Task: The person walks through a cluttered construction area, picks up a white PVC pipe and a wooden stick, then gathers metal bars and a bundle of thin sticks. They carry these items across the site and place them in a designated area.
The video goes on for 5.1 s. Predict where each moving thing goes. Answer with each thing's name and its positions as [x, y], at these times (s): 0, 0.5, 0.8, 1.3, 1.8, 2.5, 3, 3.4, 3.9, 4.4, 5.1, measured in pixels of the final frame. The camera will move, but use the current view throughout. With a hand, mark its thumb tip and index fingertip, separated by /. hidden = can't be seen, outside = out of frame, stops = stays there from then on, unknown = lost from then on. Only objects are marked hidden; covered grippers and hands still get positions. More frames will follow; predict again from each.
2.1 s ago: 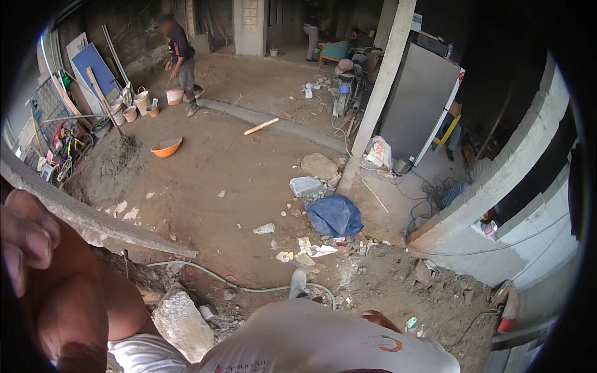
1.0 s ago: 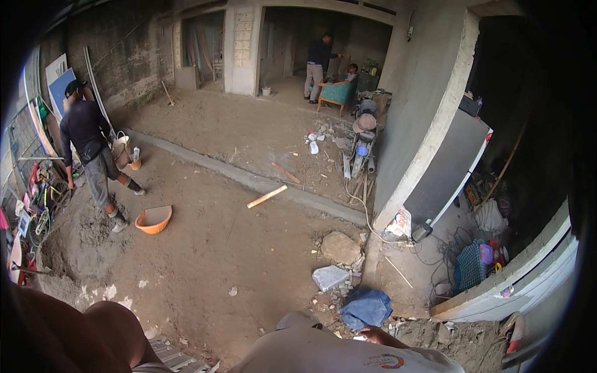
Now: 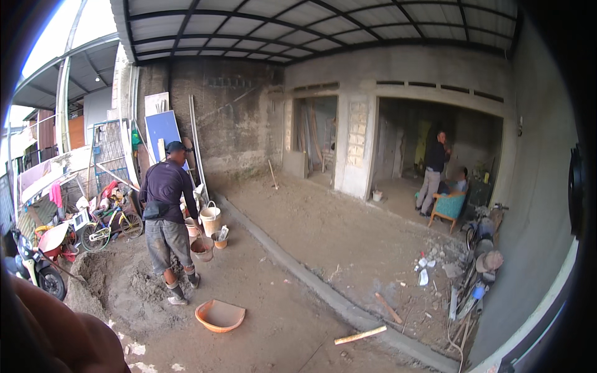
left hand: outside/[63, 312] [174, 207]/[179, 181] [264, 199]/[260, 192] [251, 281]/[248, 281] [277, 269]/[276, 269] [302, 262]/[302, 264] [317, 255]/[315, 257] [343, 249]/[341, 248] [362, 284]/[361, 284] [351, 299]/[351, 299] [358, 311]/[356, 311]
right hand: outside outside [342, 367]/[346, 368] [334, 306]/[336, 309] [330, 288]/[336, 289] [328, 278]/[330, 281] [338, 289]/[336, 293] [333, 288]/[330, 292] [333, 329]/[330, 332] [307, 346]/[304, 345] [308, 335]/[306, 335]

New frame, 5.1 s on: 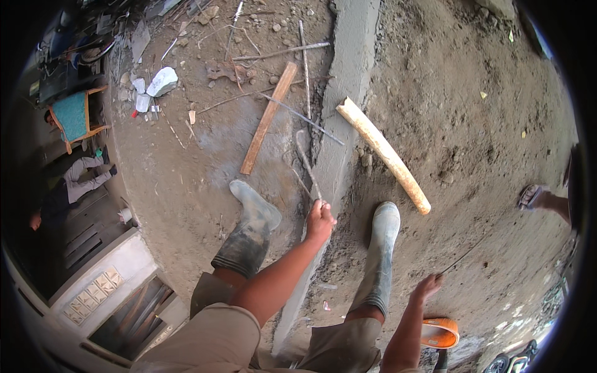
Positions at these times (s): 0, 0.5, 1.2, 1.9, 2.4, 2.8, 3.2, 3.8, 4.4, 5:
bundle of thin metal rods: [466, 254] [246, 200] [153, 186] [161, 181] [169, 182] [180, 174] [169, 185] [166, 189] [157, 185] [161, 183]
short metal bar: [305, 70] [305, 70] [305, 70] [305, 70] [305, 70] [305, 70] [305, 70] [252, 101] [183, 193] [186, 185]
left hand: [327, 204]/[328, 207] [268, 202]/[273, 206] [188, 197]/[196, 206] [197, 196]/[205, 206] [201, 193]/[212, 199] [198, 191]/[218, 192] [198, 187]/[206, 194] [188, 189]/[196, 198] [189, 186]/[191, 192] [198, 189]/[199, 195]
right hand: [435, 273]/[433, 273] [322, 265]/[325, 260] [308, 113]/[326, 97] [306, 103]/[313, 101] [287, 148]/[291, 149] [231, 241]/[234, 230] [211, 200]/[221, 198] [247, 123]/[251, 127] [211, 214]/[215, 212] [270, 120]/[285, 115]

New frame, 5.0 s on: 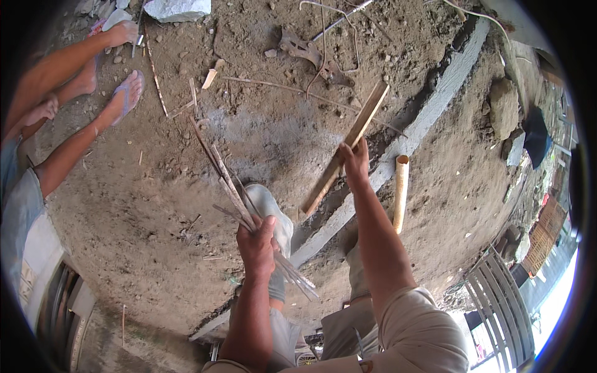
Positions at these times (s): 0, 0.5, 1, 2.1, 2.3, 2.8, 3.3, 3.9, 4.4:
bundle of thin metal rods: [250, 219] [253, 209] [231, 199] [243, 203] [242, 203] [237, 196] [243, 197] [250, 202] [255, 201]
flat wooden stick: [347, 147] [266, 208] [247, 221] [246, 220] [249, 223] [246, 229] [253, 224] [258, 226] [263, 227]
rusty metal plate: [310, 56] [310, 56] [310, 56] [310, 56] [310, 56] [310, 56] [300, 80] [301, 88] [312, 120]
bent wire loop: [345, 19] [345, 19] [345, 19] [345, 19] [345, 19] [345, 19] [317, 72] [323, 83] [327, 110]
long hooked rusty wire: [324, 47] [324, 47] [324, 47] [217, 196] [220, 207] [194, 188] [197, 178] [206, 176] [215, 177]
left hand: [272, 217]/[264, 222] [260, 224]/[258, 200] [261, 217]/[247, 205] [264, 220]/[267, 202] [262, 224]/[258, 207] [261, 230]/[255, 215] [270, 226]/[261, 214] [275, 230]/[267, 219] [280, 231]/[271, 219]
right hand: [344, 144]/[351, 141] [284, 233]/[282, 221] [320, 89]/[338, 77] [309, 238]/[307, 236] [312, 236]/[309, 233] [352, 59]/[373, 54] [328, 98]/[344, 86] [329, 103]/[333, 90] [335, 130]/[336, 107]

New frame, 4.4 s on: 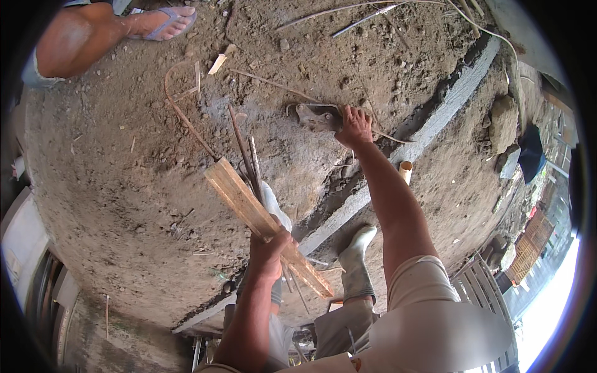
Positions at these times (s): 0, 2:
bundle of thin metal rods: [261, 200] [313, 214]
flat wooden stick: [268, 228] [322, 247]
white PVC pipe: [405, 173] [395, 185]
rusty metal plate: [319, 118] [297, 251]
bent wire loop: [338, 110] [354, 264]
long hooked rusty wire: [229, 175] [319, 173]
left hand: [287, 233]/[278, 221] [315, 272]/[314, 219]
right hand: [341, 131]/[344, 107] [395, 207]/[414, 196]

